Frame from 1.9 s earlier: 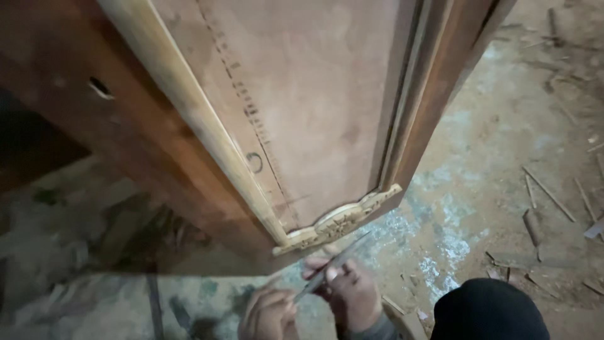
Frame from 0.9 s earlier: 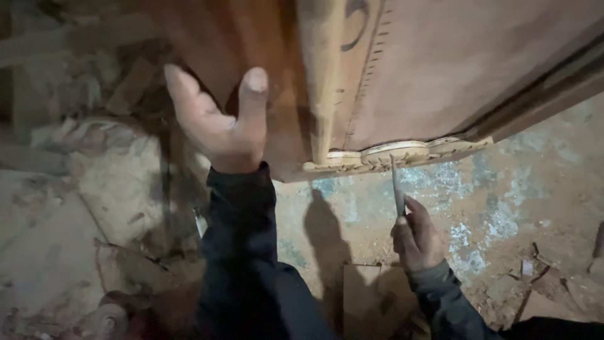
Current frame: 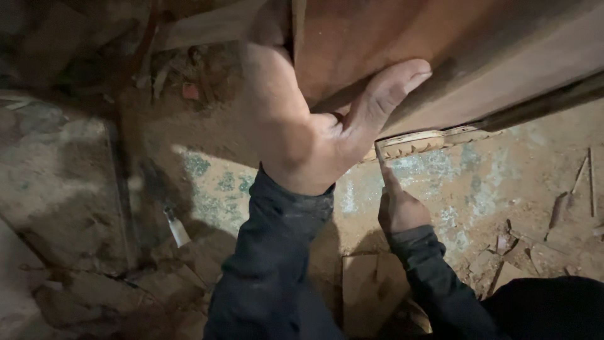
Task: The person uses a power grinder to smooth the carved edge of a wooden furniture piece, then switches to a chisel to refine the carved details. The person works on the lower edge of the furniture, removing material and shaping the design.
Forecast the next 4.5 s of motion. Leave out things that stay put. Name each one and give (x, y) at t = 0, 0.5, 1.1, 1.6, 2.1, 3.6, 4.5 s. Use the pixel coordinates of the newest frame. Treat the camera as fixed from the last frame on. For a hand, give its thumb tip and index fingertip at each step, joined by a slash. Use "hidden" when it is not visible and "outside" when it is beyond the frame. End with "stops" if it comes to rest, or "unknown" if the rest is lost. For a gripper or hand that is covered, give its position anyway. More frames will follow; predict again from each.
left hand: (409, 97)/(304, 8) (419, 90)/(323, 7) (416, 86)/(344, 21) (412, 98)/(331, 13) (406, 91)/(324, 96) (376, 201)/(376, 194) (377, 205)/(376, 187)
right hand: (383, 192)/(384, 165) (384, 190)/(385, 163) (382, 192)/(383, 164) (381, 190)/(384, 167) (379, 193)/(383, 167) (385, 203)/(389, 173) (381, 213)/(387, 180)

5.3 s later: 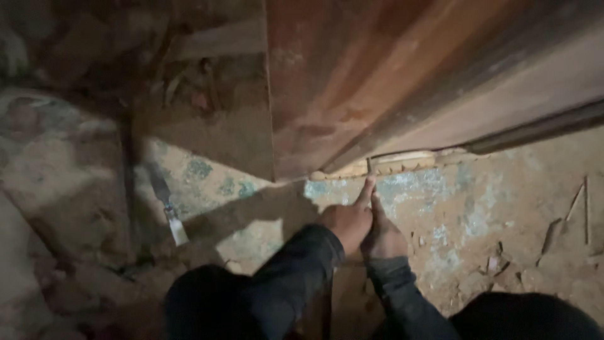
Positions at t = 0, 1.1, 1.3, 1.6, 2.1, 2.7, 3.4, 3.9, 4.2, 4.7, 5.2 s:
slim metal file: (373, 189) (374, 193) (375, 194) (374, 192) (374, 194) (376, 194) (376, 197) (378, 197) (383, 196) (382, 196) (386, 200)
left hand: (358, 225)/(358, 219) (357, 233)/(361, 232) (358, 236)/(356, 235) (363, 237)/(362, 228) (361, 236)/(370, 218) (359, 236)/(365, 216) (357, 230)/(365, 204) (368, 229)/(373, 220) (364, 233)/(369, 222) (373, 228)/(376, 214) (368, 238)/(379, 220)
right hand: (369, 227)/(378, 195) (373, 232)/(378, 202) (376, 228)/(380, 201) (375, 230)/(381, 201) (376, 228)/(379, 202) (373, 229)/(381, 202) (377, 220)/(382, 198) (381, 219)/(385, 197) (386, 217)/(388, 196) (385, 216)/(387, 195) (392, 220)/(394, 199)

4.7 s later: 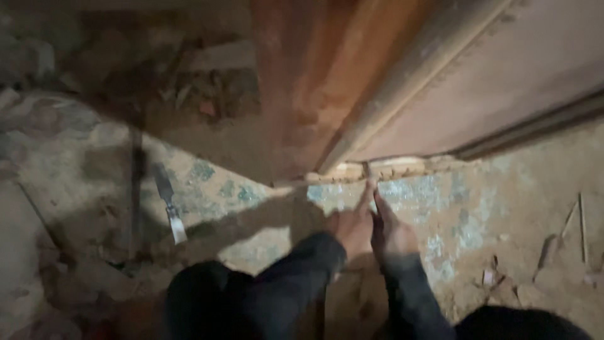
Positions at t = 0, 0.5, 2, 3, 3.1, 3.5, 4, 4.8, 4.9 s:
left hand: (364, 228)/(368, 216) (359, 238)/(370, 221) (365, 233)/(370, 224) (362, 230)/(370, 217) (363, 231)/(376, 208) (361, 238)/(373, 215) (364, 232)/(373, 195) (362, 231)/(373, 215) (352, 236)/(365, 215)
right hand: (375, 216)/(377, 197) (383, 221)/(385, 201) (386, 222)/(385, 204) (381, 216)/(382, 201) (379, 217)/(382, 201) stops

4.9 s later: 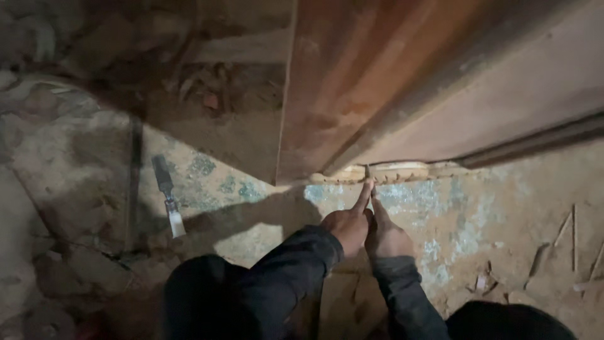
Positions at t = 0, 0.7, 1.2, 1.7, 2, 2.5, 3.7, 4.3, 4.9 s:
left hand: (350, 238)/(364, 217) (361, 231)/(361, 219) (356, 233)/(363, 218) (357, 228)/(363, 214) (353, 227)/(361, 216) (358, 229)/(359, 223) (365, 237)/(368, 225) (357, 235)/(367, 216) (353, 247)/(366, 221)
right hand: (374, 219)/(377, 200) (370, 227)/(375, 203) (370, 231)/(375, 203) (368, 221)/(372, 200) (368, 220)/(371, 199) (368, 225)/(372, 203) (379, 227)/(384, 203) (371, 225)/(375, 205) (371, 224)/(376, 203)

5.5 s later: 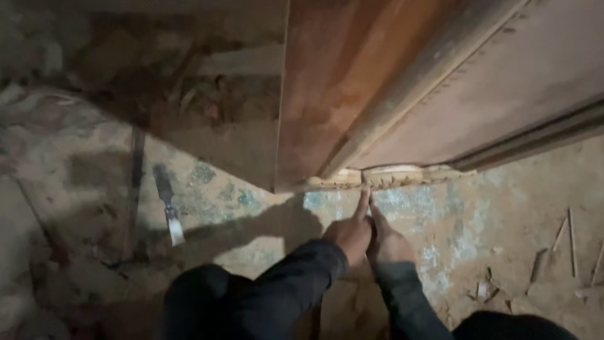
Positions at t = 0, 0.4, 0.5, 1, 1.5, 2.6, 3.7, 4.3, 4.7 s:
slim metal file: (368, 203) (373, 209) (374, 206) (375, 203) (376, 211) (380, 205) (386, 203) (383, 206) (380, 202)
left hand: (358, 233)/(366, 220) (360, 237)/(364, 228) (364, 236)/(368, 229) (358, 247)/(366, 224) (357, 247)/(370, 223) (360, 239)/(373, 219) (376, 235)/(378, 224) (372, 235)/(375, 224) (370, 235)/(371, 221)
right hand: (370, 231)/(374, 206) (377, 227)/(379, 208) (377, 223)/(379, 207) (377, 224)/(379, 205) (379, 229)/(382, 214) (384, 221)/(384, 203) (393, 224)/(395, 206) (388, 223)/(390, 208) (384, 225)/(387, 207)

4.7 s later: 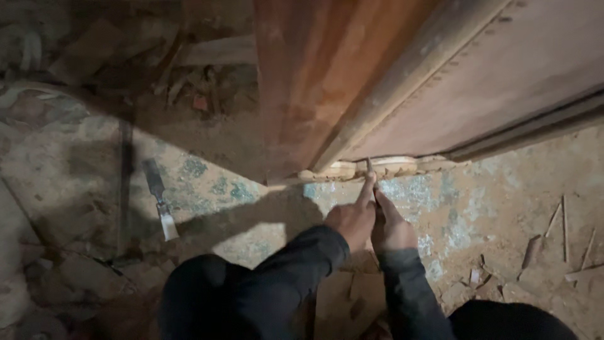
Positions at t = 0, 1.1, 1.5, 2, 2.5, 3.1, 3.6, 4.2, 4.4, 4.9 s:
slim metal file: (374, 194) (372, 197) (371, 202) (368, 194) (365, 201) (361, 194) (360, 200) (364, 203) (376, 196) (362, 201)
left hand: (363, 226)/(364, 213) (359, 226)/(366, 206) (355, 242)/(360, 221) (353, 240)/(364, 212) (358, 228)/(362, 213) (345, 232)/(353, 212) (357, 225)/(361, 210) (355, 230)/(361, 215) (359, 229)/(362, 210) (346, 236)/(357, 211)
right hand: (377, 216)/(381, 198) (374, 216)/(376, 197) (373, 223)/(376, 199) (374, 214)/(376, 198) (367, 219)/(369, 199) (363, 217)/(365, 195) (361, 222)/(364, 198) (365, 226)/(369, 201) (375, 222)/(379, 200) (363, 230)/(368, 205)

